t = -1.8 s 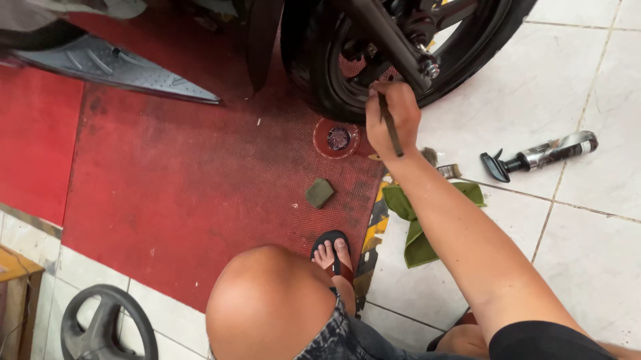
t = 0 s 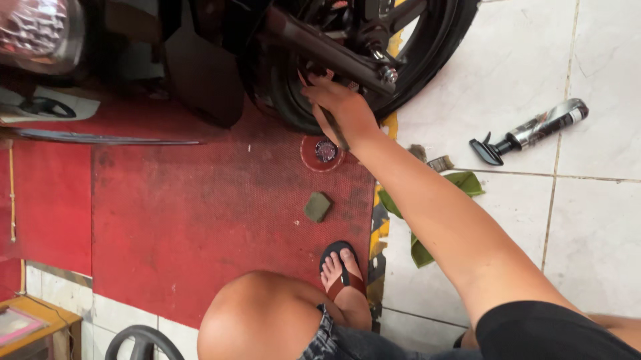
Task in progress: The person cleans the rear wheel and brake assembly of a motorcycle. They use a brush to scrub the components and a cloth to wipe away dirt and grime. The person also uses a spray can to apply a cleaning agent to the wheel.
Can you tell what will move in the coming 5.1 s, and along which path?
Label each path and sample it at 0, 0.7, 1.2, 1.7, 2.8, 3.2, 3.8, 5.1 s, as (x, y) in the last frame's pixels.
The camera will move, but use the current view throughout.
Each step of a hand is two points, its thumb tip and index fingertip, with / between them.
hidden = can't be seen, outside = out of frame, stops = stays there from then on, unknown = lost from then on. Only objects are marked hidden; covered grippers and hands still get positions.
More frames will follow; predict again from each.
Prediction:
long thin paintbrush: (329, 118) (365, 159) (435, 170) (432, 170) (598, 102) outside hidden outside
wide wooden-handled brush: (406, 152) (406, 152) (406, 152) hidden (536, 110) (587, 93) hidden outside
small red bowl: (324, 151) (324, 151) (324, 151) (324, 151) (328, 141) (396, 156) outside outside
dark green sponge: (317, 207) (317, 207) (317, 207) (317, 207) (342, 193) (355, 185) hidden outside
green microfiber cloth: (429, 220) (429, 220) (429, 220) (429, 220) (559, 146) (576, 149) outside outside
spray bottle with black trigger: (531, 131) (531, 131) (531, 131) (531, 131) (535, 111) (538, 126) outside outside
right hand: (315, 104)/(306, 92) (353, 142)/(355, 138) (414, 178)/(386, 154) (394, 171)/(395, 169) (523, 101)/(515, 99) (565, 111)/(565, 78) unknown

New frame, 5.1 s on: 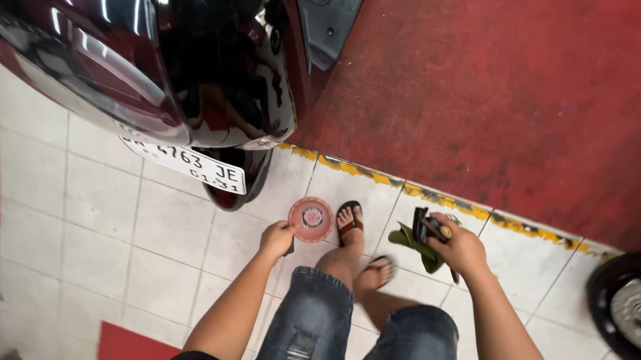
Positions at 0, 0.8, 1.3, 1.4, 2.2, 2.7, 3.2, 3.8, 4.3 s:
long thin paintbrush: (446, 250) (352, 139) (343, 146) (341, 148) (315, 142) (314, 135) (321, 113) (323, 128) (324, 123)
wide wooden-handled brush: (445, 231) (352, 128) (332, 124) (341, 137) (312, 132) (312, 132) (312, 132) (312, 132) (307, 128)
small flat brush: hidden hidden hidden (360, 151) (340, 155) (328, 157) stops
small red bowl: (311, 219) (317, 161) (305, 159) stops
dark green sponge: (288, 246) (293, 203) (294, 185) (295, 182) (216, 190) (257, 184) (277, 188) (270, 186) (240, 181)
green microfiber cloth: (419, 245) (355, 150) (332, 154) (331, 152) (321, 157) stops
spray bottle with black trigger: (429, 226) (351, 134) (329, 121) (336, 116) stops
black motorcycle wheel with brake disc: (252, 160) (252, 160) (252, 160) (252, 160) (240, 142) stops
left hand: (302, 222)/(299, 226) (308, 158)/(308, 163) (292, 158)/(282, 164) (279, 163)/(274, 171) (223, 176)/(197, 184) (253, 171)/(241, 174) (277, 176)/(273, 175) (266, 181)/(260, 177) (233, 180)/(224, 179)
right hand: (424, 242)/(431, 212) (348, 148)/(357, 130) (326, 137)/(329, 120) (334, 145)/(336, 129) (313, 133)/(315, 130) (309, 116)/(318, 121) (328, 88)/(327, 97) (307, 125)/(302, 118) (310, 136)/(310, 123)

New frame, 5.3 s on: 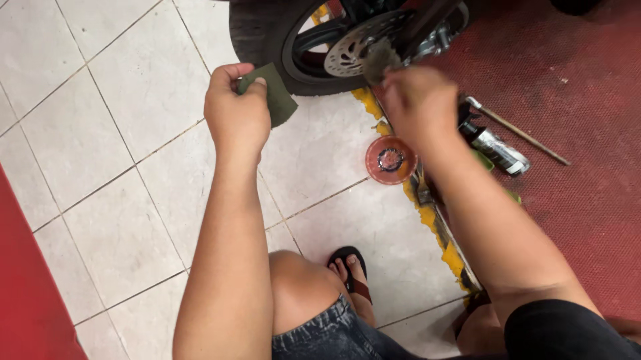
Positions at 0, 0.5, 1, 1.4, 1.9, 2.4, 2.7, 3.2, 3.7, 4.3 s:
wide wooden-handled brush: (391, 78) (406, 68) (493, 30) (401, 51) (554, 13) (457, 61) (447, 42) (497, 25) (493, 29) (482, 31)
dark green sponge: (269, 95) (300, 97) (291, 93) (293, 95) (302, 97) (334, 93) (302, 42) (286, 73) (283, 76) (294, 76)
black motorcycle wheel with brake disc: (353, 40) (353, 40) (353, 40) (353, 40) (363, 37) (365, 30) (361, 6) (370, 2) stops
left hand: (258, 80)/(252, 70) (289, 82)/(279, 71) (283, 78)/(272, 68) (283, 81)/(274, 73) (291, 86)/(245, 47) (320, 84)/(243, 41) (292, 32)/outside (279, 61)/(225, 16) (272, 68)/(225, 24) (285, 65)/(248, 23)
right hand: (401, 85)/(400, 79) (393, 76)/(394, 69) (450, 36)/(449, 27) (407, 57)/(401, 44) outside (453, 56)/(453, 47) (440, 43)/(442, 28) (476, 30)/(472, 20) (480, 29)/(471, 20) (470, 33)/(461, 29)

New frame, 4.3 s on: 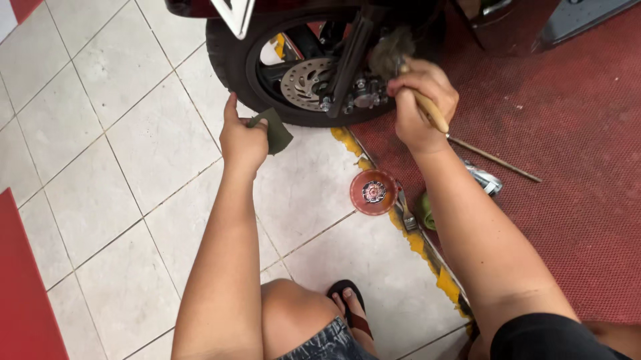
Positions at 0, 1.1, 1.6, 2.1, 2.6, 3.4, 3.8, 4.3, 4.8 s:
wide wooden-handled brush: (413, 85) (418, 88) (441, 71) (423, 64) (442, 70) (396, 86) (378, 86) (444, 67) (436, 64)
dark green sponge: (271, 131) (263, 96) (296, 85) (273, 91) (227, 150) (235, 164) (238, 163) stops
left hand: (262, 123)/(229, 93) (252, 87)/(208, 64) (284, 76)/(228, 46) (260, 83)/(229, 47) (214, 148)/(200, 135) (223, 163)/(214, 151) (225, 161)/(216, 150) stops
right hand: (403, 87)/(394, 85) (412, 83)/(411, 73) (431, 70)/(430, 62) (411, 68)/(404, 61) (427, 68)/(426, 63) (388, 99)/(383, 90) (368, 99)/(366, 86) (437, 63)/(429, 59) (453, 58)/(436, 57)

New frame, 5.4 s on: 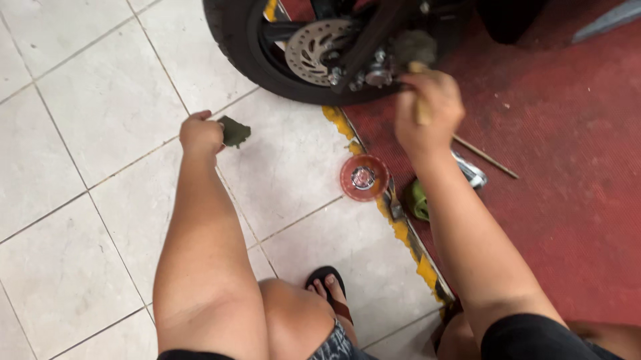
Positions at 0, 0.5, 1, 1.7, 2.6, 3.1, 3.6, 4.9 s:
wide wooden-handled brush: (420, 78) (394, 105) (443, 45) (444, 57) (423, 70) (395, 111) (368, 106) (313, 89)
dark green sponge: (233, 131) (226, 134) (222, 136) (234, 132) (222, 137) (236, 133) (235, 133) (266, 114)
left hand: (219, 125)/(210, 114) (213, 128)/(204, 116) (210, 130)/(200, 118) (223, 124)/(214, 112) (209, 131)/(199, 118) (219, 124)/(211, 112) (216, 130)/(210, 116) (261, 112)/(253, 102)
right hand: (404, 92)/(402, 83) (381, 119)/(379, 111) (454, 49)/(450, 38) (447, 55)/(436, 52) (422, 82)/(418, 79) (388, 125)/(384, 125) (365, 112)/(363, 107) (309, 110)/(306, 98)

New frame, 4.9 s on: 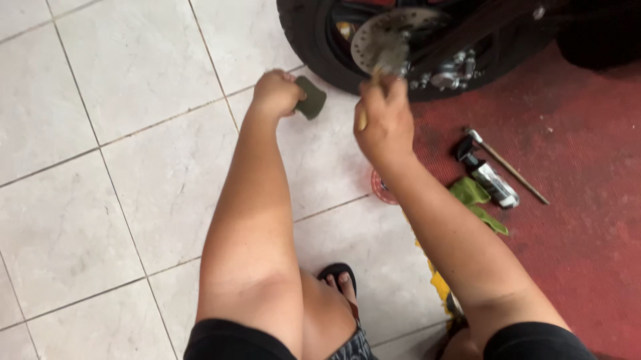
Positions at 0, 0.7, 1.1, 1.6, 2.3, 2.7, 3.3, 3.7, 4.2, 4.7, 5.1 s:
long thin paintbrush: (507, 166) (507, 166) (507, 166) (507, 166) (507, 166) (504, 171) (514, 138) (449, 183) (483, 179) (446, 155) (450, 154)
wide wooden-handled brush: (376, 80) (479, 142) (580, 141) (573, 159) (537, 148) stops
dark green sponge: (309, 97) (403, 48) (402, 48) (400, 48) (258, 60) (278, 59) (272, 60) (274, 64) (266, 64) (252, 64) (248, 67)
left hand: (304, 94)/(296, 83) (408, 58)/(396, 40) (502, 4)/outside (377, 66)/(394, 48) (257, 65)/(250, 66) (275, 65)/(269, 65) (268, 68)/(264, 68) (269, 66)/(264, 68) (263, 66)/(259, 68) (248, 69)/(245, 71) (245, 71)/(240, 73)
right hand: (364, 101)/(363, 88) (472, 138)/(467, 137) (572, 137)/(568, 138) (556, 145)/(568, 137) (508, 186)/(521, 179) (505, 181)/(518, 169) (480, 127)/(482, 127) (412, 183)/(411, 178) (436, 153)/(437, 150) (434, 123)/(436, 104) (433, 111)/(440, 97)

